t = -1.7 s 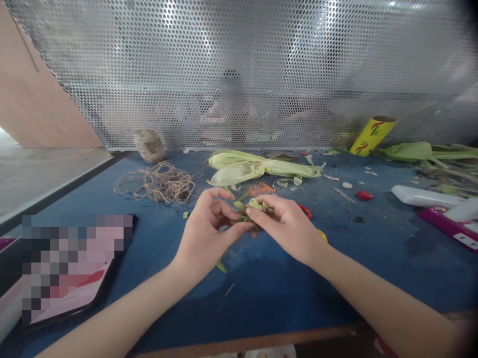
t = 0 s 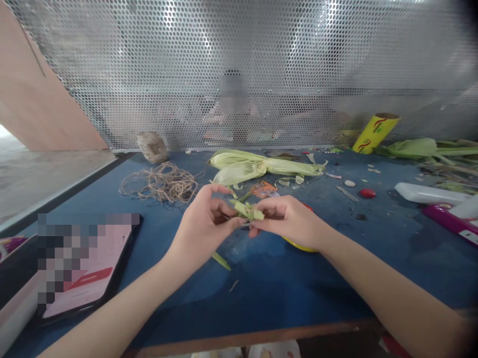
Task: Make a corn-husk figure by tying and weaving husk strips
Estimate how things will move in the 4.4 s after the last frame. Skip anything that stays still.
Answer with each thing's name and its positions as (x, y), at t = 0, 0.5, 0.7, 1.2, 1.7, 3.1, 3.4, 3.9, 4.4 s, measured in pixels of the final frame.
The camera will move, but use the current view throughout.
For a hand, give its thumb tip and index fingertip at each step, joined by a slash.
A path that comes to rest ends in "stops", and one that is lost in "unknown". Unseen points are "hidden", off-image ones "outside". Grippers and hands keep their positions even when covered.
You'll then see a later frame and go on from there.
small knotted corn-husk figure: (249, 212) (258, 210) (257, 208) (261, 210) (259, 213) (254, 208) (253, 212) (249, 207) (249, 205)
left hand: (246, 218)/(229, 195) (251, 224)/(239, 196) (252, 223)/(238, 191) (258, 228)/(236, 193) (253, 227)/(236, 194) (250, 218)/(246, 208) (244, 214)/(244, 218) (247, 212)/(245, 200) (247, 205)/(242, 200)
right hand: (249, 224)/(249, 227) (248, 214)/(268, 227) (251, 202)/(266, 227) (247, 219)/(261, 222) (248, 222)/(255, 222) (255, 221)/(254, 205) (258, 225)/(251, 220) (255, 223)/(252, 215) (256, 221)/(250, 210)

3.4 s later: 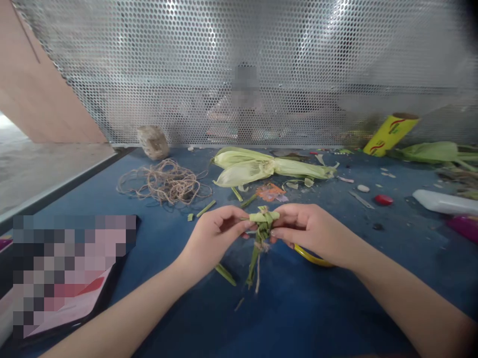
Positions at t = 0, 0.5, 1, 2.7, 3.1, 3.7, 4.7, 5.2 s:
small knotted corn-husk figure: (264, 221) (262, 216) (262, 214) (254, 219) (336, 125) (302, 144) (302, 175) (237, 178)
left hand: (253, 223)/(253, 227) (257, 222)/(255, 207) (258, 215)/(252, 207) (237, 190)/(231, 182) (237, 212)/(231, 197) (239, 232)/(247, 219) (238, 169)/(235, 161) unknown
right hand: (270, 236)/(261, 230) (267, 236)/(263, 225) (268, 233)/(261, 219) (281, 237)/(283, 244) (332, 158)/(315, 161) (306, 169)/(304, 173) (308, 181)/(306, 178) (244, 186)/(246, 180)

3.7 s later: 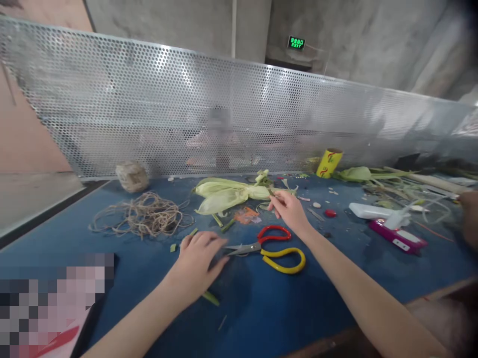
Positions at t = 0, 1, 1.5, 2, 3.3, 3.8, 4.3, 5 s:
small knotted corn-husk figure: (264, 180) (269, 201) (218, 208) (203, 205) stops
short tapered green husk scrap: (210, 296) (210, 296) (210, 296) (210, 296) (203, 285) (215, 239) (229, 228) (254, 203)
dark green husk offcut: (228, 225) (228, 225) (228, 225) (224, 227) hidden (223, 237) (236, 231) hidden
left hand: (222, 256)/(228, 244) (219, 200)/(216, 192) unknown
right hand: (270, 197)/(270, 200) (276, 205)/(274, 203) (225, 214)/(226, 209) (233, 225)/(229, 227) (216, 303)/(216, 282) (222, 248)/(230, 246) (231, 235)/(236, 237) (253, 207)/(255, 207)

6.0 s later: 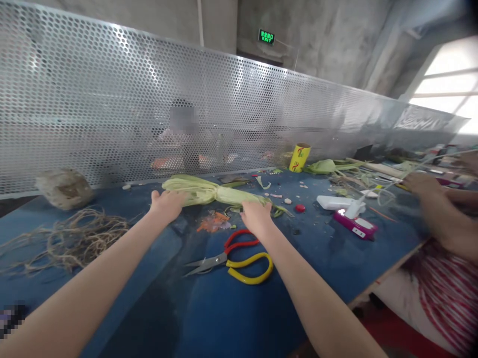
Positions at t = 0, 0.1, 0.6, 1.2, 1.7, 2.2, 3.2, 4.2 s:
large bundle of pale green corn husks: (214, 193) (213, 195) (214, 194) (213, 195) (212, 192) (215, 194) (212, 197) (216, 203)
left hand: (184, 205)/(182, 197) (180, 202)/(177, 194) (174, 202)/(167, 201) (196, 193)/(200, 185) (210, 188)/(206, 185) (225, 197)/(221, 179) (216, 195)/(217, 196) (222, 202)/(220, 207)
right hand: (244, 211)/(242, 207) (245, 209)/(244, 200) (244, 210)/(247, 202) (247, 204)/(249, 197) (250, 199)/(253, 189) (248, 206)/(235, 198) (218, 186)/(223, 191) (230, 198)/(226, 201)

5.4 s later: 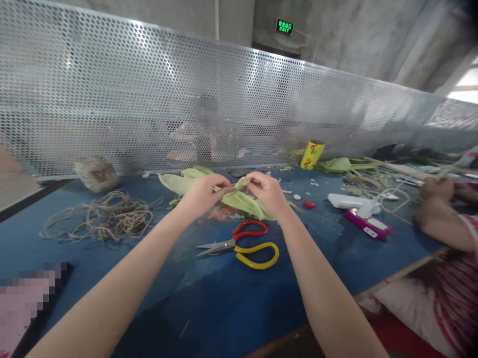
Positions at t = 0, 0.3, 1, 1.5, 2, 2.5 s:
large bundle of pale green corn husks: (226, 194) (222, 191) (220, 190) (221, 194) (215, 191) (214, 191)
left hand: (230, 188)/(231, 192) (224, 192)/(223, 196) (212, 171)/(218, 175) (187, 169)/(199, 168) (176, 169)/(189, 168) (198, 172)/(200, 170)
right hand: (247, 185)/(243, 186) (244, 181)/(241, 185) (252, 178)/(252, 181) (246, 179)/(246, 169) (218, 200)/(218, 191) (218, 201)/(217, 193)

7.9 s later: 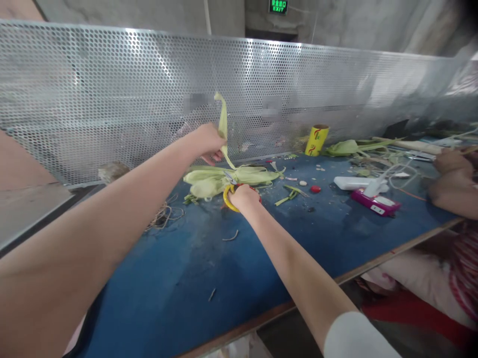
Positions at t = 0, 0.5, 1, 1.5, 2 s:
scissors with red and yellow handles: (233, 190) (251, 218) (249, 229) stops
broad tapered corn-husk leaf: (223, 127) (208, 200) (201, 201) (202, 212) (205, 209)
left hand: (230, 148)/(228, 149) (214, 193)/(210, 196) (211, 212)/(208, 210) (205, 226)/(198, 235) (209, 230)/(208, 240)
right hand: (234, 194)/(238, 191) (244, 214)/(248, 210) (207, 221)/(205, 221) (215, 216)/(222, 228) (220, 214)/(221, 224)

